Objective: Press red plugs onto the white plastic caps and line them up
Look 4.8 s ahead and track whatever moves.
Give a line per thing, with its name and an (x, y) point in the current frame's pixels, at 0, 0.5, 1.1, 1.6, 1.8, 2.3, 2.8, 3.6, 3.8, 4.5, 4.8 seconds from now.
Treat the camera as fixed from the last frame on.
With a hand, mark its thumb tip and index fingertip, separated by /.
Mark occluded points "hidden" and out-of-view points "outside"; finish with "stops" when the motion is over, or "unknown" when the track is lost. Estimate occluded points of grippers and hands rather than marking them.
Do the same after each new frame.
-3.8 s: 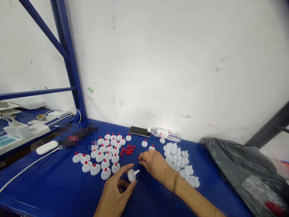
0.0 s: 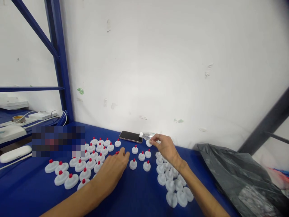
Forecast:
white plastic cap: (149, 143) (145, 145) (142, 144) (142, 144) (142, 145) (135, 146) (135, 150) stops
white plastic cap: hidden hidden hidden hidden hidden hidden (158, 154) (146, 168) (139, 179) (142, 159) (146, 151)
small red plug: hidden (139, 141) (137, 144) (135, 143) (134, 144) (131, 144) (136, 146) stops
right hand: (152, 141)/(151, 142) (138, 146)/(141, 142) (138, 151)/(137, 141) (139, 149)/(142, 144) (139, 149)/(142, 145) (154, 144)/(153, 140) (162, 158)/(160, 157) (147, 165)/(149, 164) (140, 178)/(139, 176) (142, 165)/(140, 158) (144, 154)/(143, 148)

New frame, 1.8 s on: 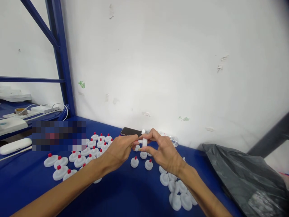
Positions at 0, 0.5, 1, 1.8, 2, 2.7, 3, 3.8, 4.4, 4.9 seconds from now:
white plastic cap: (144, 143) (137, 144) (137, 148) stops
white plastic cap: hidden hidden (161, 153) (148, 168) (140, 179) (144, 158) (148, 150) (145, 143) (144, 144) (151, 142)
left hand: (133, 141)/(131, 151) (132, 142)/(133, 144) unknown
right hand: (141, 147)/(145, 143) (157, 142)/(156, 139) (165, 158)/(163, 156) (149, 164)/(152, 164) (141, 177)/(141, 175) (144, 164)/(142, 156) (147, 152)/(146, 146) (142, 146)/(139, 137) (137, 147)/(135, 140) (146, 142)/(146, 142)

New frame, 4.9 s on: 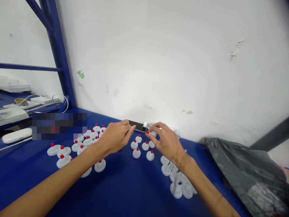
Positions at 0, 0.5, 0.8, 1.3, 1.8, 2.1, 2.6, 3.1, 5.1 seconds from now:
white plastic cap: (153, 134) (149, 133) (147, 137) (144, 139) stops
white plastic cap: hidden hidden hidden (168, 142) (159, 133) (148, 138) (145, 139) (145, 137) (158, 132)
left hand: (134, 127)/(128, 137) (124, 130)/(135, 124) (123, 132)/(130, 129) (125, 143)/(121, 141) (129, 134)/(126, 134) (135, 130)/(136, 133) (144, 136)/(142, 138) (141, 136)/(142, 137) (124, 133)/(122, 138)
right hand: (148, 135)/(148, 134) (149, 131)/(148, 132) (148, 135)/(146, 137) (166, 140)/(166, 138) (162, 133)/(162, 134) (146, 137)/(147, 137) (143, 139)/(142, 139) (143, 138)/(141, 134) (158, 129)/(157, 130)

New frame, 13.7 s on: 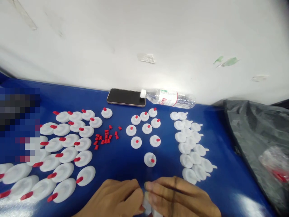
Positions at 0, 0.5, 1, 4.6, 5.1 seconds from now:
white plastic cap: (148, 203) (142, 186) (137, 172) (132, 161) (132, 161)
white plastic cap: hidden hidden hidden (152, 203) (155, 192)

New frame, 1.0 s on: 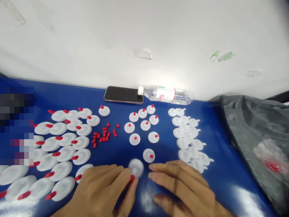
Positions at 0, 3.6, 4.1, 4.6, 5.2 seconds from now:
white plastic cap: (136, 168) (130, 157) (130, 157) (130, 157) (133, 152)
white plastic cap: hidden (151, 197) (154, 186) (157, 176) (158, 149)
right hand: (156, 194)/(150, 178) (162, 191)/(148, 185) unknown

